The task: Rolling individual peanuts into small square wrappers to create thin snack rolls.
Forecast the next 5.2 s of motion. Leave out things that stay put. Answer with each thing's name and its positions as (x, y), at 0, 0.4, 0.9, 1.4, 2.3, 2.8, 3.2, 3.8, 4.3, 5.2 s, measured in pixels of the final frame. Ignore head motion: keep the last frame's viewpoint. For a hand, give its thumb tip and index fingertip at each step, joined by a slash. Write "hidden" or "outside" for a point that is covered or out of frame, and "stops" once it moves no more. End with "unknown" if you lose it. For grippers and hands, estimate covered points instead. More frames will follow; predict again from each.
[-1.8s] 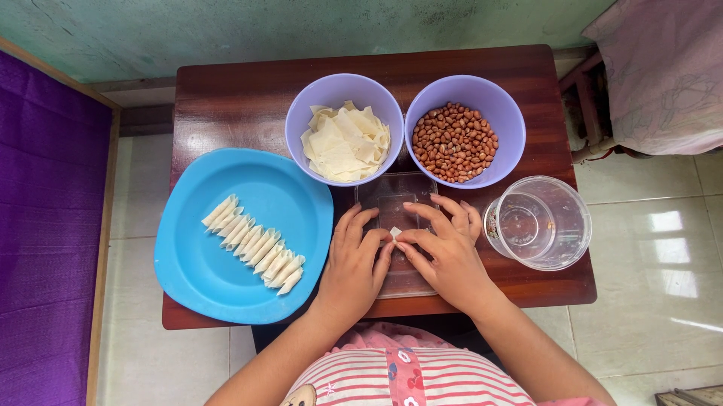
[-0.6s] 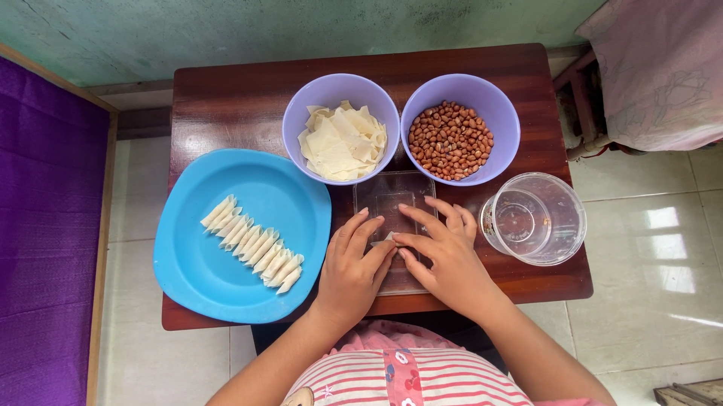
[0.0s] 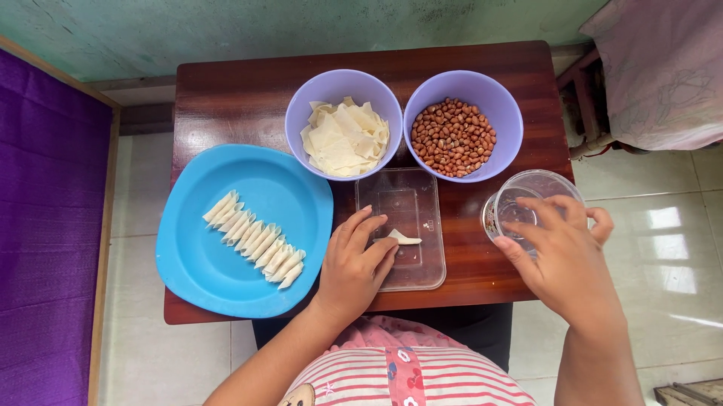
right hand: (500, 239)/(503, 234) (492, 249)/(510, 251) (501, 254)/(477, 238) (425, 247)/(401, 237) (429, 246)/(401, 236) (525, 226)/(512, 218) (483, 240)/(504, 228) (428, 248)/(406, 235) (423, 247)/(402, 238) (403, 247)/(407, 243)

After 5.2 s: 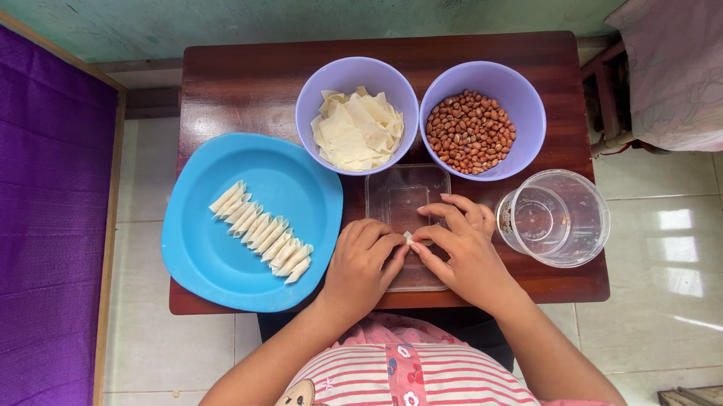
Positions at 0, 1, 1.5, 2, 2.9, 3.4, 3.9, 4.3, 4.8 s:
small rolled peanut wrapper: (408, 239) (407, 237) (406, 236) (406, 236) (408, 236) (413, 240) (425, 255) (390, 272) (304, 272)
left hand: (404, 245)/(402, 241) (401, 241)/(401, 236) (401, 240)/(401, 236) (401, 239)/(400, 236) (401, 239)/(401, 235) (412, 250)/(413, 222) (414, 259)/(416, 248) (393, 278)/(392, 270) (302, 280)/(304, 271)
right hand: (413, 246)/(417, 242) (413, 242)/(413, 238) (412, 237)/(413, 236) (410, 238)/(412, 234) (412, 238)/(413, 236) (424, 240)/(420, 240) (422, 268)/(419, 246) (399, 275)/(395, 268) (313, 273)/(308, 265)

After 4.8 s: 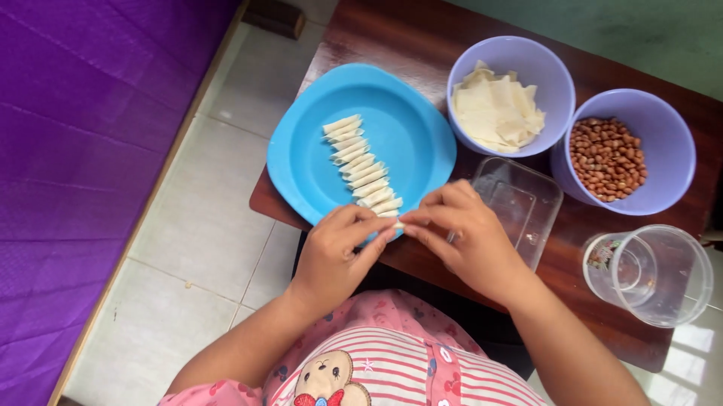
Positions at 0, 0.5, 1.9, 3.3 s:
small rolled peanut wrapper: (398, 224) (348, 187) hidden hidden
flat pale square wrapper: hidden hidden (468, 114) (480, 99)
left hand: (392, 231)/(397, 224) (341, 191)/(343, 185) (445, 126)/(435, 126) (444, 83)/(471, 86)
right hand: (406, 229)/(404, 220) (359, 183)/(354, 179) (468, 141)/(491, 138) (508, 108)/(486, 89)

